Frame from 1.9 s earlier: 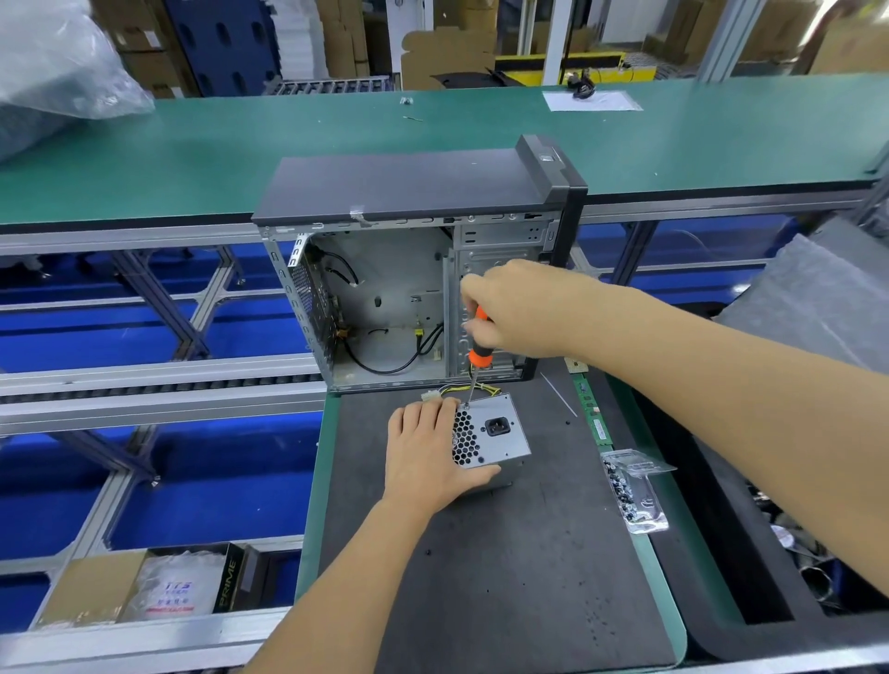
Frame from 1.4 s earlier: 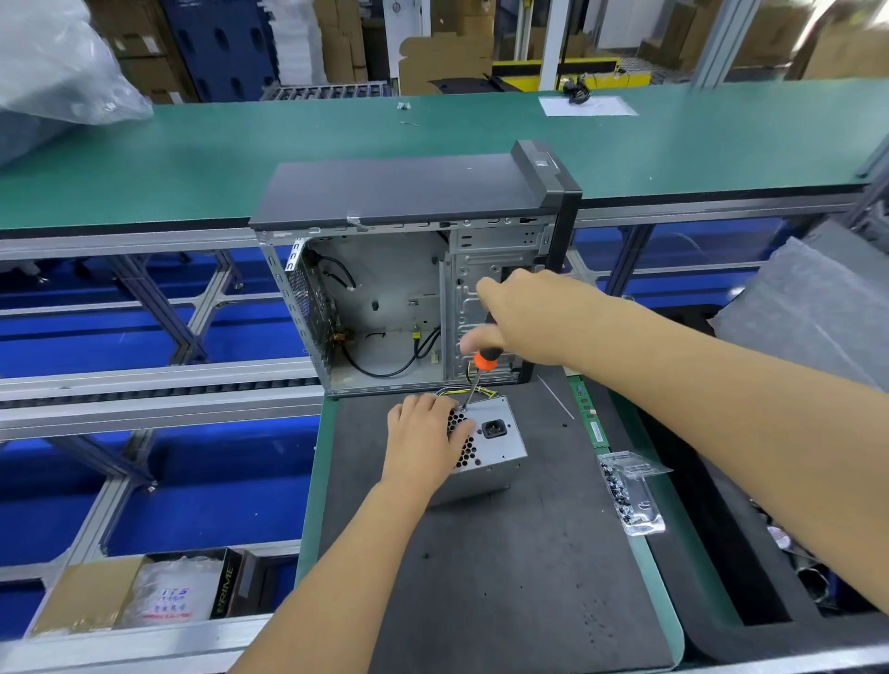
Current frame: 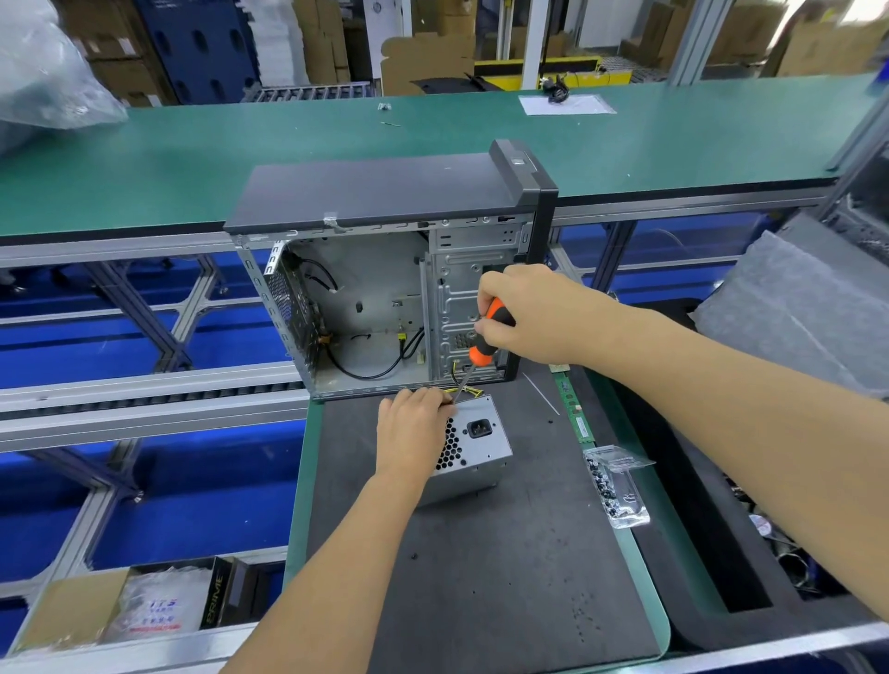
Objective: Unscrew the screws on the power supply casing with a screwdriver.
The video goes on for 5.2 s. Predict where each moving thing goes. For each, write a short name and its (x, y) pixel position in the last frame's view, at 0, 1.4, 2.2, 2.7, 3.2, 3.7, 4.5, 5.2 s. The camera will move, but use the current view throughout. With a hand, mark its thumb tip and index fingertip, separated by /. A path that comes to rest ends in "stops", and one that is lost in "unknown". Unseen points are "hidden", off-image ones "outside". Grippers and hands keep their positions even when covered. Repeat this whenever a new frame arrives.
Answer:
orange and black screwdriver: (483, 350) (461, 353) (470, 350) (480, 348) (479, 335) (446, 354) (436, 362) (425, 362)
left hand: (451, 402)/(445, 402) (484, 466)/(445, 402) (451, 409)/(446, 401) (447, 411)/(441, 414) (436, 393)/(435, 398) (356, 416)/(370, 423) (435, 456)/(404, 411) (399, 416)/(397, 408)
right hand: (473, 322)/(486, 312) (429, 313)/(464, 292) (454, 323)/(472, 306) (467, 317)/(484, 304) (476, 304)/(494, 294) (446, 321)/(461, 312) (436, 327)/(450, 322) (413, 328)/(438, 321)

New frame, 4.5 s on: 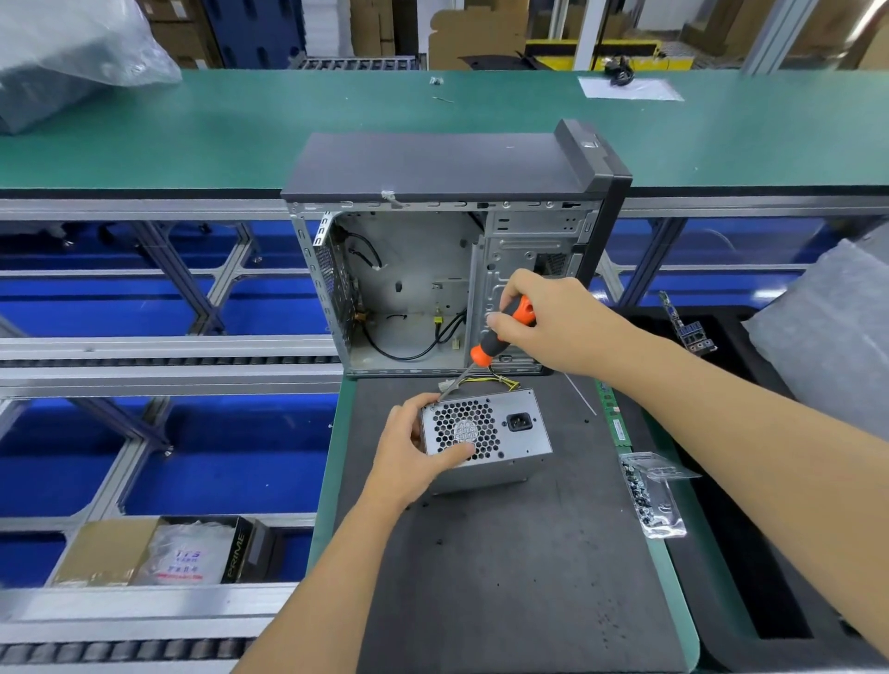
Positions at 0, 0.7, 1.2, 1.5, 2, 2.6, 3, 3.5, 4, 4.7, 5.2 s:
orange and black screwdriver: (486, 350) (476, 350) (475, 350) (458, 352) (427, 354) (432, 352) (437, 354) (439, 351) (438, 352) (429, 350) (439, 352)
left hand: (473, 446)/(444, 396) (438, 402)/(435, 393) (434, 405)/(437, 395) (448, 406)/(436, 395) stops
right hand: (490, 315)/(504, 310) (468, 314)/(492, 308) (470, 312)/(497, 307) (441, 334)/(466, 300) (397, 317)/(425, 298) (400, 331)/(424, 309) (399, 341)/(433, 303) (425, 316)/(433, 297) (407, 337)/(435, 294) (413, 338)/(412, 305) (400, 324)/(444, 302)

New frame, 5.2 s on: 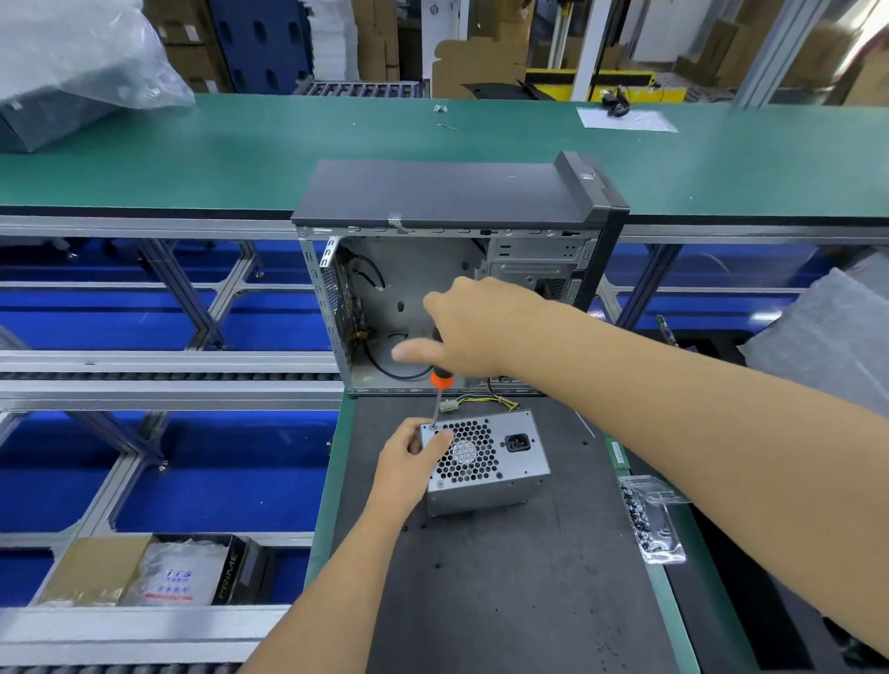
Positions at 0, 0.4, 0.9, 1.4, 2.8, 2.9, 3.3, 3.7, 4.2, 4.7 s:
left hand: (448, 427)/(441, 431) (447, 427)/(440, 430) (447, 428)/(439, 432) (447, 427)/(440, 431) (448, 428)/(441, 433) (448, 428)/(441, 431) (448, 428)/(441, 431) (447, 428)/(440, 430) (448, 427)/(441, 430) (437, 424)/(434, 413)
right hand: (405, 347)/(447, 326) (408, 351)/(452, 316) (416, 356)/(407, 337) (413, 359)/(450, 324) (424, 343)/(441, 322) (433, 361)/(421, 328) (423, 373)/(415, 334) (411, 376)/(410, 328) (409, 343)/(445, 325) (426, 332)/(444, 329)

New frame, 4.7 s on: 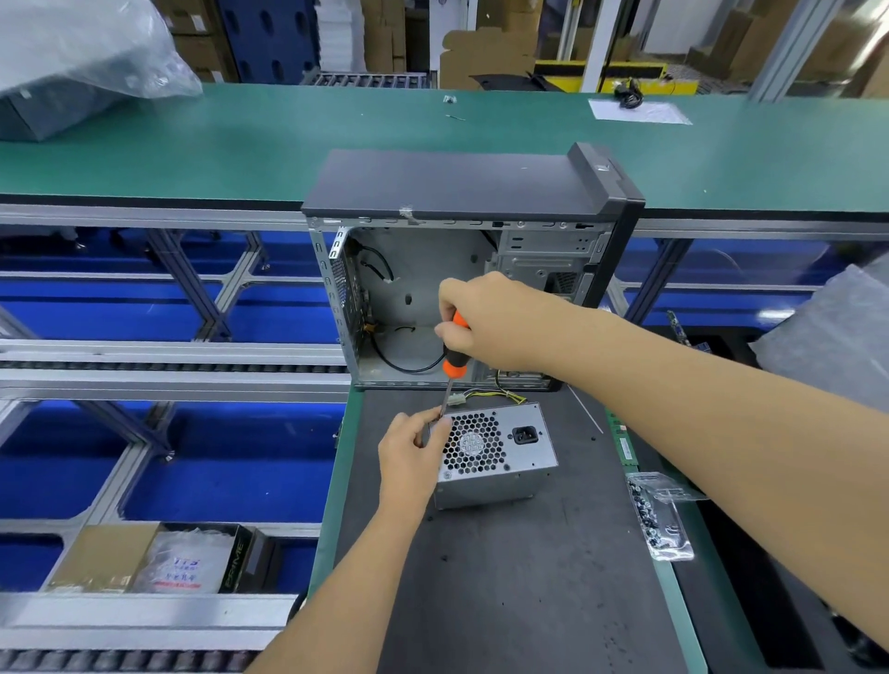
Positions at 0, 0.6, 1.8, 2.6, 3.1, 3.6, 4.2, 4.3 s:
orange and black screwdriver: (456, 364) (470, 357) (494, 379) (492, 414) (449, 424) (455, 426) (461, 431) (450, 429)
left hand: (446, 417)/(443, 407) (443, 415)/(445, 413) (395, 437)/(402, 436) (449, 487)/(442, 461) (478, 494)/(437, 413) (473, 490)/(452, 425) stops
right hand: (438, 325)/(456, 322) (462, 307)/(477, 312) (495, 325)/(506, 333) (481, 370)/(512, 362) (396, 377)/(464, 356) (425, 414)/(453, 373) (423, 392)/(455, 369) (431, 416)/(434, 381)

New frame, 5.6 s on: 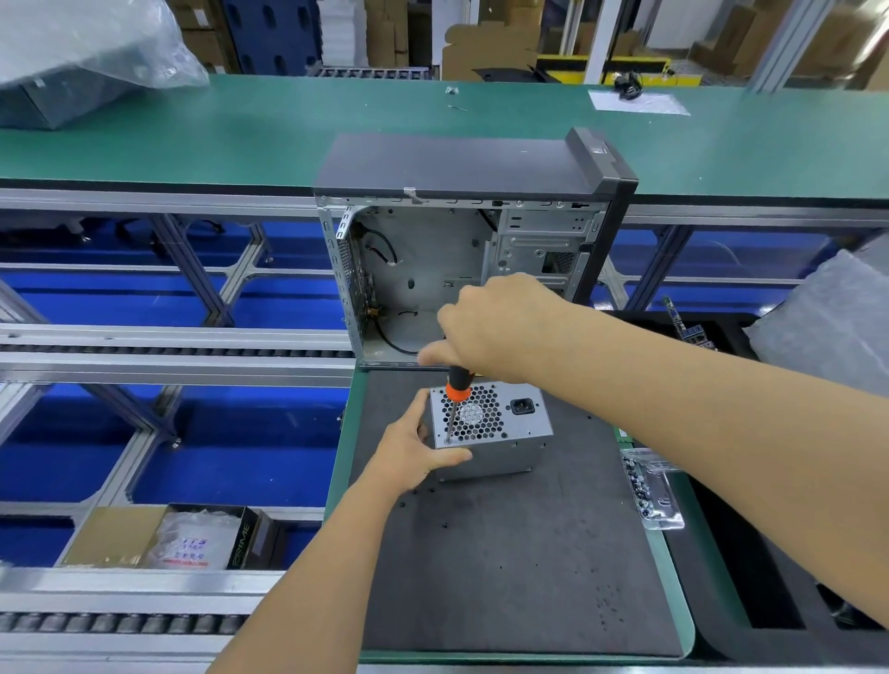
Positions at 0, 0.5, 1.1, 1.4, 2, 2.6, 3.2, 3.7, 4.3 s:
right hand: (417, 350)/(465, 327) (418, 367)/(447, 344) (414, 387)/(453, 346) (431, 392)/(433, 347) (432, 358)/(434, 348) (425, 351)/(441, 334) (423, 377)/(460, 333) (447, 378)/(448, 353) (425, 370)/(461, 345)

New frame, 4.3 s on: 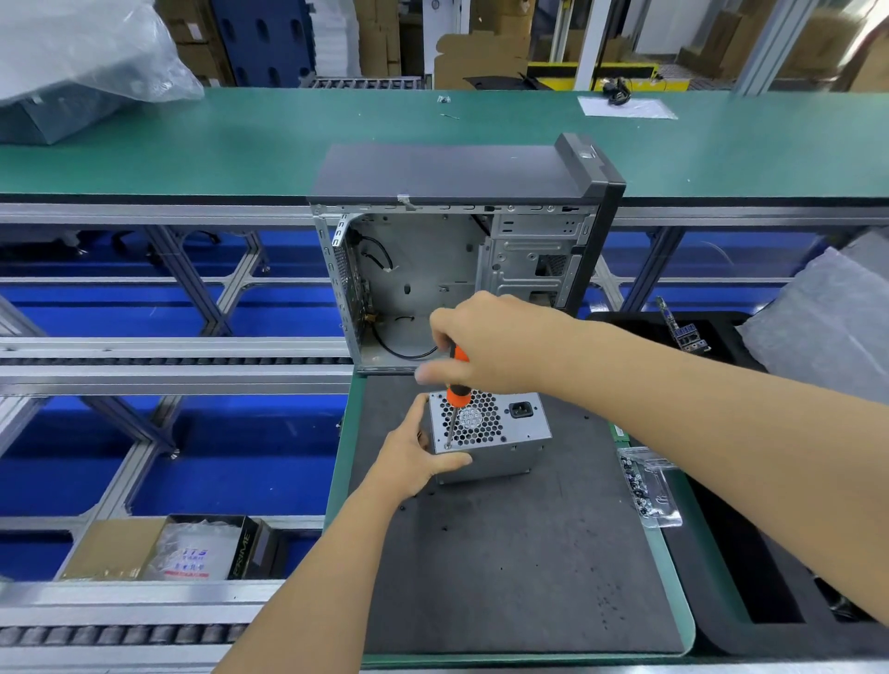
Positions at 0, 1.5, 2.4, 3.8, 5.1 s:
orange and black screwdriver: (458, 392) (467, 391) (466, 391) (467, 387) (544, 374)
left hand: (474, 461)/(439, 392) (475, 459)/(444, 392) (454, 449)/(450, 439) (450, 443)/(446, 445) (501, 431)/(500, 426)
right hand: (421, 372)/(456, 347) (433, 356)/(467, 334) (429, 365)/(464, 335) (472, 370)/(453, 348) (543, 356)/(550, 333)

